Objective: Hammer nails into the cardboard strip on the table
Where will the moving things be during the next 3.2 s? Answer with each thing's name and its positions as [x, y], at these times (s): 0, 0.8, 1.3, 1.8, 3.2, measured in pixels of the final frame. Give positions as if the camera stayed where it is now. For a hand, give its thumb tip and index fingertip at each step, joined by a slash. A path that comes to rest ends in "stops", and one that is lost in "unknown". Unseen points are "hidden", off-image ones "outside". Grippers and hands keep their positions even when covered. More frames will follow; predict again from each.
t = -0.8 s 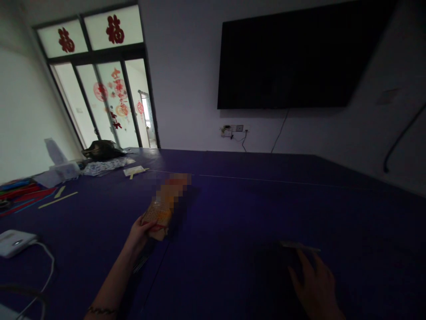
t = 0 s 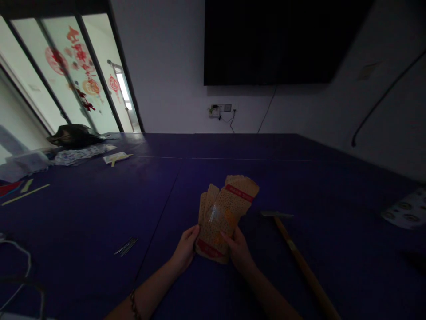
stack of brown cardboard strips with red bands: [224, 219] [213, 231] [212, 226] [213, 226] [210, 231]
right hand: [222, 233]/[224, 222] [233, 225]/[229, 219] [219, 236]/[218, 225] [223, 232]/[220, 225] [219, 233]/[216, 229]

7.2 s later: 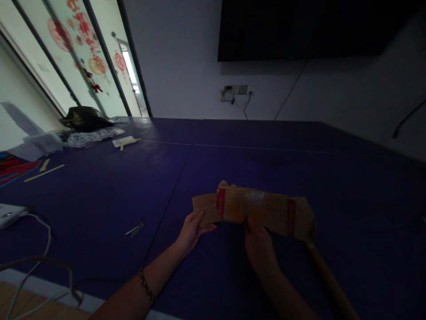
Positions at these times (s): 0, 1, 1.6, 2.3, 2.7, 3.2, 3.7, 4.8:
stack of brown cardboard strips with red bands: [253, 210] [232, 220] [235, 217] [233, 206] [232, 205] [229, 203] [232, 209] [229, 212]
right hand: [242, 225]/[239, 225] [221, 231]/[228, 251] [228, 228]/[235, 235] [257, 216]/[256, 212] [255, 214]/[256, 211] [253, 213]/[254, 207] [256, 214]/[251, 206] [252, 219]/[253, 216]

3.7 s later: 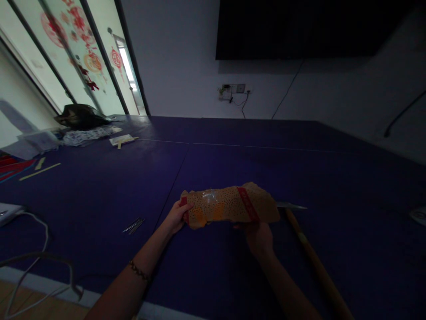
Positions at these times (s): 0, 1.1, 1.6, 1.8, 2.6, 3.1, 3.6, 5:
stack of brown cardboard strips with red bands: [228, 205] [226, 209] [222, 216] [226, 221] [230, 221] stops
left hand: [195, 205]/[195, 199] [200, 210]/[194, 198] [198, 214]/[194, 200] [200, 218]/[197, 203] [215, 234]/[221, 230] [215, 233]/[221, 228] [214, 235]/[221, 225] [132, 232]/[137, 222]
right hand: [252, 210]/[248, 203] [248, 215]/[250, 213] [252, 222]/[252, 218] [255, 226]/[256, 220] [255, 225]/[258, 220] [248, 229]/[239, 221] [247, 230]/[238, 223] [240, 233]/[233, 231]

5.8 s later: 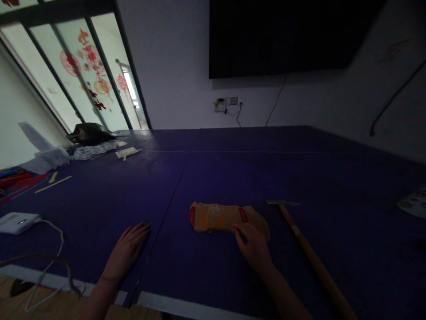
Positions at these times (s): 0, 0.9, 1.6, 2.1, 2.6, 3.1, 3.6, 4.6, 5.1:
thin metal nail: hidden hidden [140, 232] [217, 258] [219, 236] [240, 221] [239, 225] [239, 223] hidden
left hand: [145, 240]/[151, 233] [144, 239]/[147, 235] [138, 240]/[143, 235] [215, 261]/[221, 260] [217, 238]/[219, 239] [240, 223]/[241, 223] [242, 229]/[242, 230] stops
right hand: [237, 229]/[231, 229] [237, 229]/[231, 229] [236, 230]/[230, 230] [217, 258]/[219, 260] [236, 227]/[231, 225] [243, 228]/[237, 221] [239, 233]/[238, 221] [239, 234]/[238, 222] [296, 244]/[299, 243]

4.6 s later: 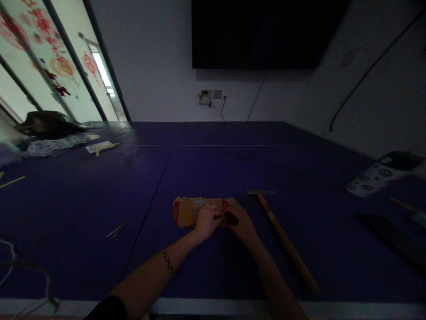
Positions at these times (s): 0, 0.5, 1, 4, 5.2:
wooden-handled hammer: [276, 225] [276, 222] [281, 224] [259, 255] [272, 243]
left hand: [225, 219]/[227, 219] [226, 218]/[227, 219] [226, 218]/[227, 219] [228, 222]/[225, 210] [126, 245]/[132, 239]
right hand: [223, 224]/[222, 213] [272, 228]/[274, 227] [276, 223]/[272, 226] [261, 305]/[253, 274] [263, 265]/[263, 266]

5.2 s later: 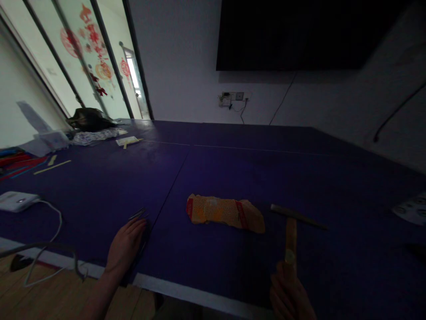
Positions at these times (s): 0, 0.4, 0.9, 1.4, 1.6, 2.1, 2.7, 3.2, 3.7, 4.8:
wooden-handled hammer: [290, 255] [289, 258] [288, 256] [287, 256] [285, 254] [271, 253] [265, 250] stops
thin metal nail: hidden hidden hidden [157, 223] [188, 227] [229, 211] [236, 215] [235, 218] stops
left hand: [144, 230]/[149, 226] [146, 231]/[150, 224] [141, 236]/[149, 228] [155, 235]/[159, 223] [182, 237]/[189, 230] [226, 212]/[227, 212] [234, 215]/[235, 216] [235, 221]/[236, 221] [234, 222]/[235, 221] [234, 222]/[233, 223]
right hand: [277, 276]/[276, 278] [276, 276]/[277, 279] [278, 277]/[278, 281] [276, 275]/[275, 275] [274, 274]/[275, 276] [264, 270]/[263, 269] stops

